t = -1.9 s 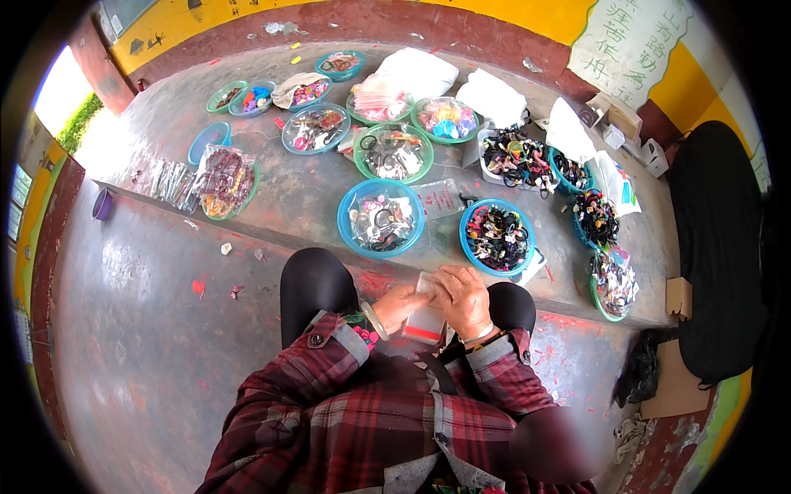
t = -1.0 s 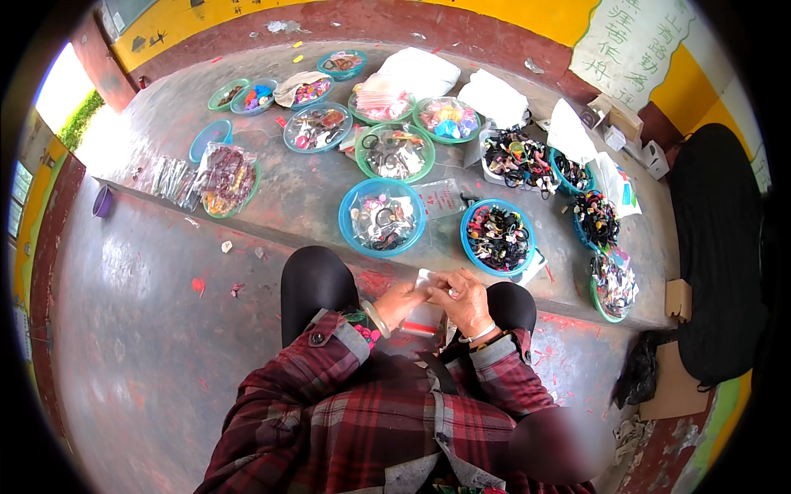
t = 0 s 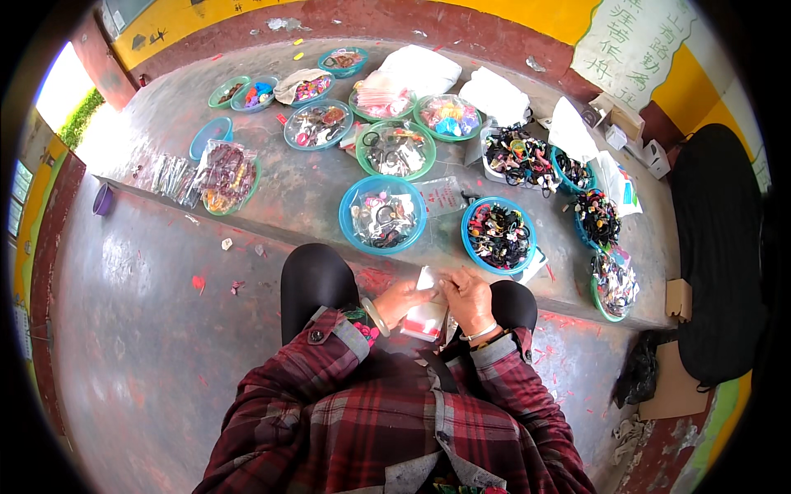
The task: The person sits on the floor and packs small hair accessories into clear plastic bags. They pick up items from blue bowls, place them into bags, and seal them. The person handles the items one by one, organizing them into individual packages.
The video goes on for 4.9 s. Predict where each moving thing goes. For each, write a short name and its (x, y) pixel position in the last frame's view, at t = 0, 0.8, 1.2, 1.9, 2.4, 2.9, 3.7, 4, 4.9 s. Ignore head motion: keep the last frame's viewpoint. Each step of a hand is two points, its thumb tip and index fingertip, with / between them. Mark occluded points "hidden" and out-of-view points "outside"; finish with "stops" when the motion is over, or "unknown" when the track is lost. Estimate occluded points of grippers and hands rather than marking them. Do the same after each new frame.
stack of clear plastic bags with red strip: (425, 305) (424, 304) (424, 304) (425, 301) (424, 305) (394, 264) (376, 221) (375, 228) (375, 228)
single clear plastic bag: hidden hidden hidden hidden (443, 299) (464, 267) (461, 254) (455, 260) (445, 266)
left hand: (433, 292)/(441, 290) (428, 289)/(437, 285) (427, 289)/(436, 286) (433, 311)/(442, 290) (429, 317)/(442, 295) (394, 267)/(399, 256) (382, 231)/(378, 214) (438, 269)/(438, 232) (433, 267)/(434, 270)
right hand: (443, 285)/(445, 275) (445, 292)/(442, 280) (442, 294)/(439, 282) (444, 280)/(450, 283) (458, 272)/(457, 279) (498, 256)/(488, 265) (489, 256)/(482, 260) (474, 259)/(466, 261) (448, 280)/(442, 283)

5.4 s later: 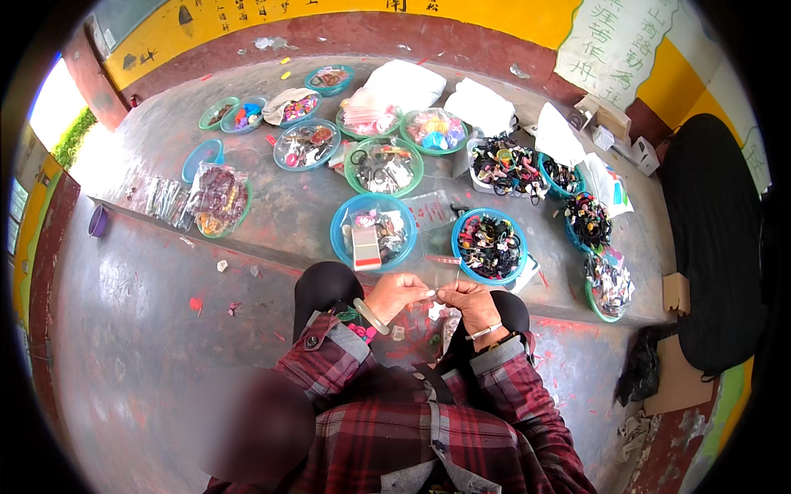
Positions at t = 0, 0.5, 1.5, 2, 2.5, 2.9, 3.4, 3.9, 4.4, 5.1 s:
single clear plastic bag: (441, 277) (440, 278) (442, 285) (436, 283) (429, 282) (431, 282) (439, 285) (422, 273) (432, 280) (437, 276)
left hand: (429, 291)/(427, 295) (432, 292)/(425, 297) (433, 298)/(434, 297) (431, 294)/(433, 294) (425, 283)/(420, 286) (425, 280)/(424, 277) (436, 295)/(442, 289) (417, 276)/(422, 279) (430, 293)/(433, 289) (420, 287)/(425, 284)
right hand: (442, 293)/(440, 294) (442, 293)/(440, 294) (440, 300)/(444, 302) (436, 302)/(444, 301) (436, 300)/(435, 300) (438, 297)/(441, 299) (446, 293)/(454, 294) (431, 297)/(446, 285) (445, 287)/(442, 290) (456, 283)/(458, 277)

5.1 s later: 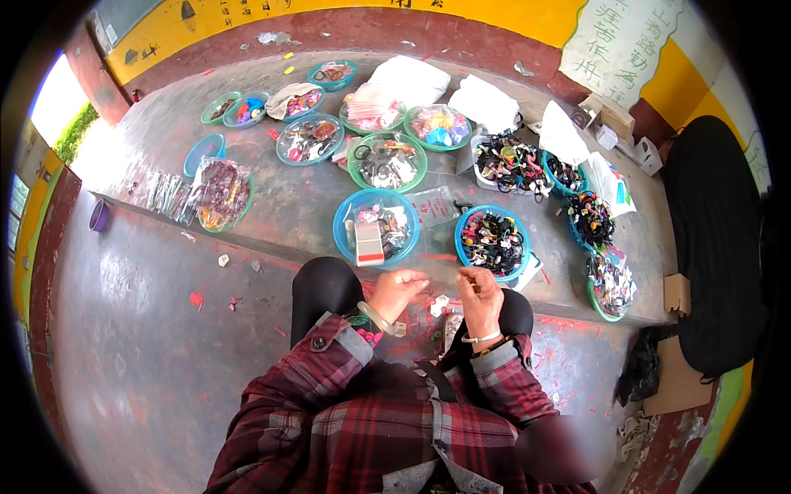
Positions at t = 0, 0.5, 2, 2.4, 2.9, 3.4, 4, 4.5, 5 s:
single clear plastic bag: (441, 272) (439, 282) (442, 290) (438, 294) (432, 291) (428, 294) (415, 291) (420, 290) (432, 293)
left hand: (423, 283)/(428, 280) (430, 290)/(434, 283) (429, 305)/(438, 287) (419, 311)/(431, 295) (424, 302)/(430, 285) (429, 291)/(432, 282) (416, 283)/(422, 282) (415, 283)/(419, 280) (426, 290)/(426, 287)
right hand: (460, 279)/(462, 273) (445, 292)/(446, 283) (441, 297)/(433, 300) (434, 305)/(433, 305) (446, 298)/(440, 290) (440, 306)/(436, 290) (419, 326)/(417, 276) (492, 271)/(487, 258) (513, 271)/(513, 268)

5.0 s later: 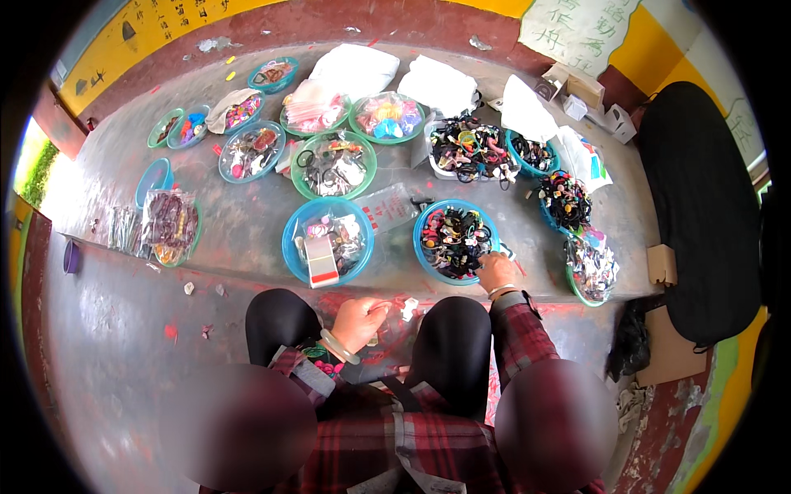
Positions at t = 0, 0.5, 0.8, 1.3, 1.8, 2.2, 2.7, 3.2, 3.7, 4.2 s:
small bunch of black beaded hair ties: hidden hidden (495, 256) (451, 261) (427, 272) (412, 284) (394, 306) stops
right hand: (482, 268)/(482, 265) (485, 254)/(487, 254) (499, 247)/(494, 246) (455, 256)/(448, 239) (426, 271)/(420, 263) (417, 279)/(410, 271) (401, 303)/(397, 300) (403, 302)/(405, 296) (403, 303)/(401, 299) (400, 305)/(395, 299)

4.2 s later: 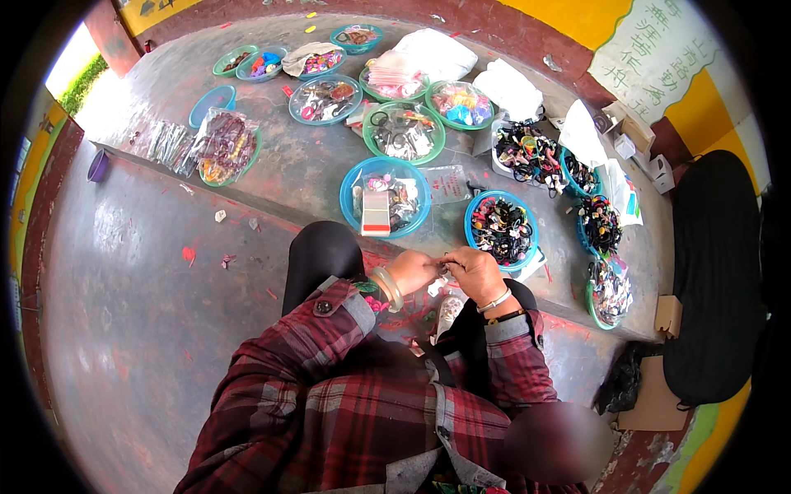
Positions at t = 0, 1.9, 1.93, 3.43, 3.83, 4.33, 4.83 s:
single clear plastic bag: (441, 274) (442, 253) (441, 253) (445, 256) (442, 261) (446, 260) (449, 260)
left hand: (434, 269)/(436, 271) (427, 239)/(441, 242) (427, 240)/(440, 242) (431, 243)/(446, 242) (434, 247)/(447, 249) stops
right hand: (449, 267)/(445, 261) (456, 268)/(457, 258) (458, 266)/(459, 258) (468, 257)/(459, 233) (464, 264)/(451, 242) (468, 261)/(454, 241) (462, 249)/(467, 249)

